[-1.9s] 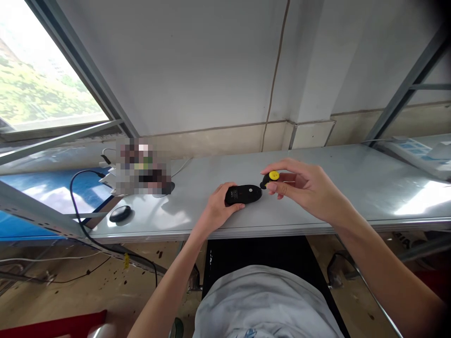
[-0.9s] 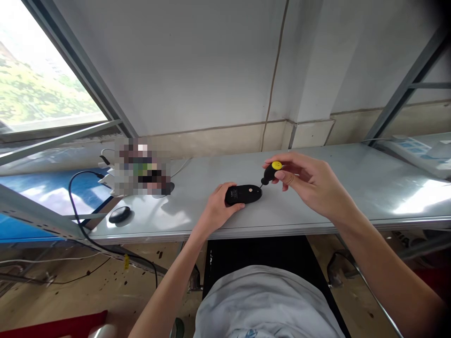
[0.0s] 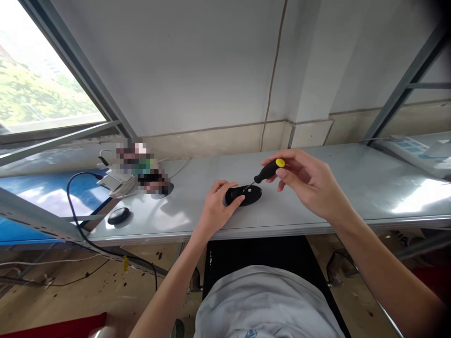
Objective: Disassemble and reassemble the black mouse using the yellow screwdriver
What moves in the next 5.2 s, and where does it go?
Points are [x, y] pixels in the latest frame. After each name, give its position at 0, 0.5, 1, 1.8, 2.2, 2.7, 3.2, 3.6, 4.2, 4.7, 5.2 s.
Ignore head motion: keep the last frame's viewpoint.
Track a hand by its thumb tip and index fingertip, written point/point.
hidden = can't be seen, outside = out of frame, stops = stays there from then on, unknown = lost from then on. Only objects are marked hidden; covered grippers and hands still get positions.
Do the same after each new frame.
yellow and black screwdriver: [268, 172] [268, 172] [278, 179] [282, 197] stops
black mouse base: [244, 194] [247, 195] [236, 195] [236, 195] [236, 195] [239, 195] [241, 196] [241, 194] [242, 194] [239, 201] [240, 202]
left hand: [242, 196]/[240, 186] [240, 193]/[241, 194] [254, 197]/[258, 196] [267, 198]/[269, 202] [265, 195]/[267, 191] [234, 195]/[231, 188] [240, 201]/[233, 187] [238, 204]/[232, 186] [236, 205]/[232, 195] [239, 206]/[236, 196] [238, 204]/[236, 197]
right hand: [277, 170]/[270, 163] [279, 173]/[271, 165] [286, 192]/[285, 184] [289, 209]/[283, 203] [290, 207]/[283, 198] [249, 194]/[242, 187] [250, 199]/[244, 189] [250, 200]/[243, 189] [250, 201]/[242, 192] [252, 202]/[242, 196] [247, 203]/[242, 194]

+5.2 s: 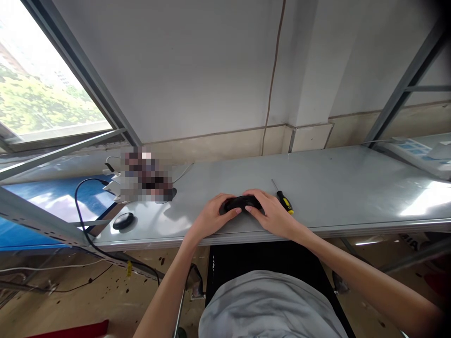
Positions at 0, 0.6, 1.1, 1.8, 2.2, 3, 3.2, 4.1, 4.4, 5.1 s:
black mouse base: [242, 207] [241, 213] stops
black mouse top shell: [242, 202] [241, 206] [241, 210] [241, 209] [240, 201] [261, 185] stops
left hand: [240, 208]/[238, 201] [239, 219]/[237, 200] [238, 222]/[235, 206] [238, 223]/[236, 206] [238, 211]/[232, 192] [257, 176]/[255, 173] [258, 177]/[258, 174] [230, 195]/[231, 196] [233, 208]/[231, 209] [234, 208]/[232, 206]
right hand: [249, 207]/[244, 198] [248, 214]/[239, 203] [247, 215]/[238, 206] [248, 215]/[238, 205] [249, 208]/[241, 197] [263, 188]/[261, 179] [263, 188]/[262, 179] [247, 208]/[240, 208] [246, 209]/[239, 211] [243, 210]/[238, 205]

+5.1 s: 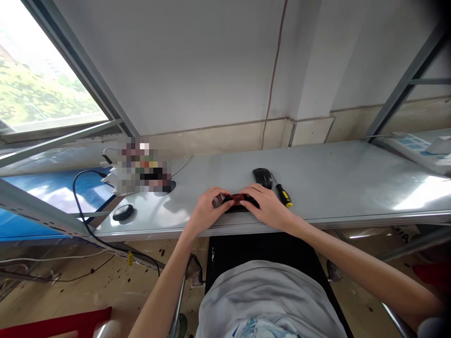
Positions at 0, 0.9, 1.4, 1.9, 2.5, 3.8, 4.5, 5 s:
left hand: [233, 200]/[232, 198] [234, 205]/[233, 195] [231, 196]/[230, 201] [227, 193]/[221, 206] [228, 193]/[224, 206] [228, 206]/[233, 200] stops

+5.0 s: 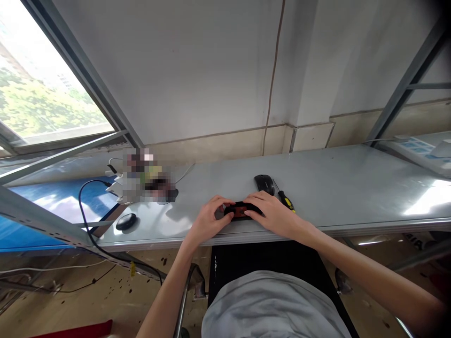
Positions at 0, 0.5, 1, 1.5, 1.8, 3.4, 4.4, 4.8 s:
black mouse top shell: [264, 184] [264, 184] [264, 184] [262, 180] [258, 178] [241, 204] stops
left hand: [232, 212]/[236, 205] [242, 219]/[240, 203] [245, 207]/[244, 193] [257, 184]/[259, 176] [256, 185]/[254, 180] [240, 216]/[239, 209] [242, 220]/[240, 200] [242, 218]/[240, 200]
right hand: [247, 212]/[242, 206] [248, 218]/[244, 208] [252, 199]/[250, 192] [257, 188]/[265, 179] [259, 186]/[260, 175] [249, 213]/[237, 201] stops

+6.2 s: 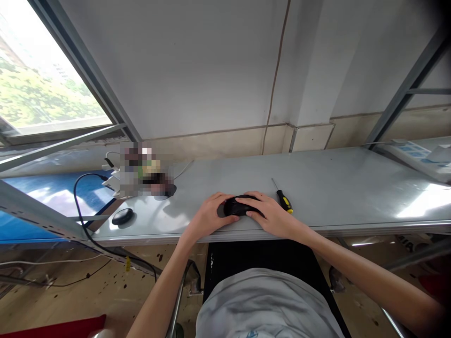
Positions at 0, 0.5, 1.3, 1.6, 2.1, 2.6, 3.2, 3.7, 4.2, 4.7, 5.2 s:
black mouse base: [240, 213] [240, 213] [240, 212] [240, 212] [240, 212] [240, 212] [239, 211] [239, 210] [238, 210] [239, 210] [239, 196]
black mouse top shell: [240, 206] [240, 205] [240, 204] [239, 204] [240, 205] [240, 204] [239, 204] [238, 203] [238, 203] [238, 203] [239, 190]
left hand: [239, 217]/[238, 199] [239, 217]/[236, 198] [238, 216]/[236, 198] [237, 216]/[236, 198] [237, 216]/[235, 198] [237, 216]/[236, 198] [236, 215]/[234, 197] [236, 214]/[234, 197] [236, 215]/[234, 197] [236, 213]/[234, 197] [232, 187]/[234, 191]
right hand: [249, 211]/[236, 200] [249, 211]/[236, 200] [249, 211]/[239, 201] [249, 211]/[238, 201] [249, 211]/[238, 201] [249, 211]/[238, 200] [248, 208]/[237, 200] [248, 207]/[236, 200] [248, 207]/[236, 201] [247, 209]/[236, 200] [249, 197]/[238, 189]

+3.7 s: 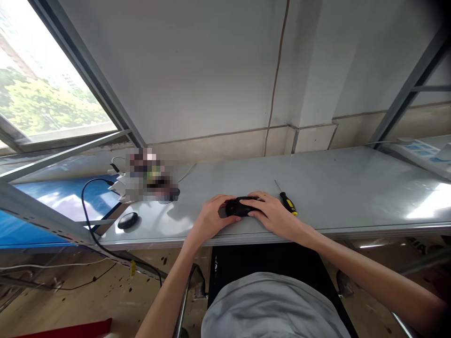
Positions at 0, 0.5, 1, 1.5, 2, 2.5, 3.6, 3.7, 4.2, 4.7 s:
yellow and black screwdriver: [287, 202] [287, 202] [287, 202] [287, 202] [287, 202] [287, 202] [271, 188] [272, 185] [287, 178] [286, 181]
black mouse base: [242, 213] [242, 213] [243, 213] [242, 199] [244, 195] [247, 199] [258, 201] stops
black mouse top shell: [242, 206] [242, 206] [242, 205] [242, 193] hidden hidden hidden hidden hidden hidden
left hand: [240, 217]/[237, 200] [240, 218]/[238, 200] [240, 216]/[237, 200] [235, 190]/[238, 194] [246, 207]/[241, 187] [247, 210]/[246, 191] [265, 210]/[260, 192] [265, 210]/[261, 191] [267, 209]/[261, 192] [265, 206]/[261, 193]
right hand: [251, 210]/[240, 203] [252, 210]/[239, 204] [251, 212]/[239, 203] [253, 200]/[242, 192] [253, 190]/[247, 186] [277, 193]/[276, 188] [269, 193]/[265, 188] [268, 190]/[264, 184] [285, 178]/[279, 171] [283, 179]/[278, 172]

